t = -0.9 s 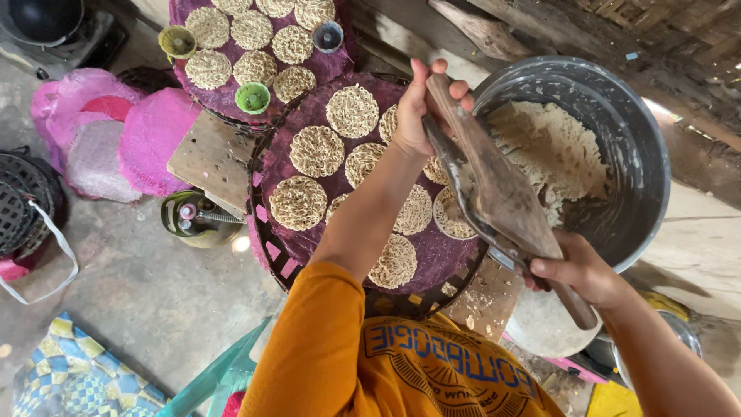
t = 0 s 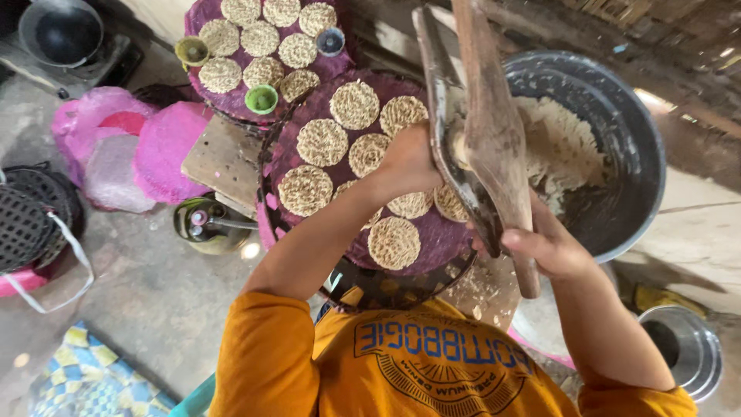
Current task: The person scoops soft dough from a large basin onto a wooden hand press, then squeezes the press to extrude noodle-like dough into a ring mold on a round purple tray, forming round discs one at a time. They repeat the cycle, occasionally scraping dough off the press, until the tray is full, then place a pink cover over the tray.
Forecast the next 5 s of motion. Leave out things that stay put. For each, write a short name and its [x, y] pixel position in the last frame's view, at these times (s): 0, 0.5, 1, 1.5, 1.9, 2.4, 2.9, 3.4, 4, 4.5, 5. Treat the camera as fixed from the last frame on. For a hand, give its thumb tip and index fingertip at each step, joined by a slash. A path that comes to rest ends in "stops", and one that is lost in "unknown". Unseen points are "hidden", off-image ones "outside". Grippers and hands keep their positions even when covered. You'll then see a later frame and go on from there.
wooden hand press: [486, 148] [174, 280] [172, 301] [232, 286] [232, 294] [210, 278] [204, 284] [477, 199] [552, 209] [585, 227] [608, 229]
white ring mold: [453, 202] [453, 202] [460, 195] [459, 195] [520, 242] [485, 271] stops
round pink mesh cover: [266, 224] [266, 224] [266, 224] [266, 224] [266, 224] [266, 224] [266, 224] [266, 224] [211, 214] [321, 189] [371, 203]
left hand: [452, 170]/[447, 156] [114, 240]/[90, 230] [116, 266]/[92, 234] [185, 235]/[166, 194] [191, 245]/[170, 199] [170, 231]/[159, 201] [176, 237]/[139, 210] [307, 253]/[292, 189] [194, 206]/[174, 188] [406, 147]/[365, 101] [464, 202]/[433, 136]
right hand: [511, 236]/[490, 182] [495, 195]/[502, 194] [487, 190]/[496, 191] [489, 191]/[493, 191] [534, 242]/[534, 241] [507, 284]/[512, 284] [495, 278]/[499, 281] [463, 337]/[430, 267] [506, 299]/[504, 223] [520, 318]/[521, 237] [531, 308]/[540, 237]

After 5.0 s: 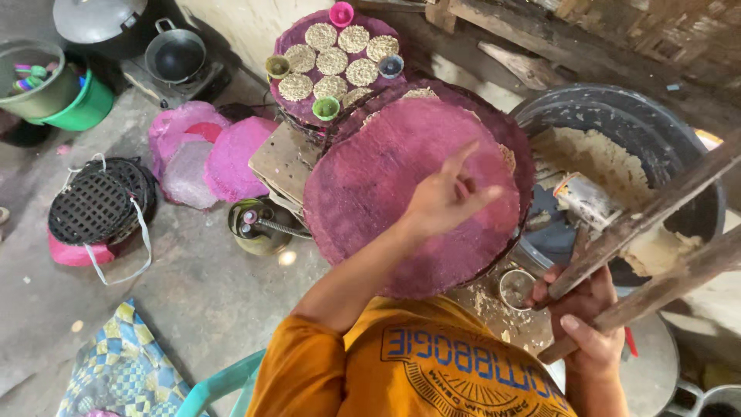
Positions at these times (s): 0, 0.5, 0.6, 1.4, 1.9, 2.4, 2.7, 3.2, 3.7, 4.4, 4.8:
wooden hand press: [651, 246] [334, 226] [282, 238] [265, 216] [313, 154] [310, 149] [308, 153] [289, 176] [236, 192] [241, 215] [451, 199]
white ring mold: [518, 288] [518, 288] [518, 288] [518, 288] [518, 288] [518, 288] [518, 288] [519, 293] [541, 332] [476, 253] [473, 252]
round pink mesh cover: [411, 195] [429, 191] [409, 203] [419, 198] [429, 195] [427, 199] [419, 200] stops
left hand: [501, 208]/[477, 146] [387, 219]/[335, 167] [345, 229]/[282, 184] [298, 186]/[274, 160] [324, 171]/[317, 156] [318, 168]/[313, 156] [316, 171]/[309, 155] [321, 137]/[305, 105] [278, 187]/[263, 165] [293, 210]/[283, 195] [414, 206]/[410, 192]
right hand: [562, 320]/[578, 251] [431, 285]/[420, 227] [452, 226]/[448, 188] [527, 180]/[538, 176] [520, 236]/[530, 235] [519, 240]/[528, 240] [526, 255]/[538, 257] [526, 286]/[533, 296] [550, 327]/[548, 323] [498, 245]/[503, 238] [502, 270]/[458, 243]

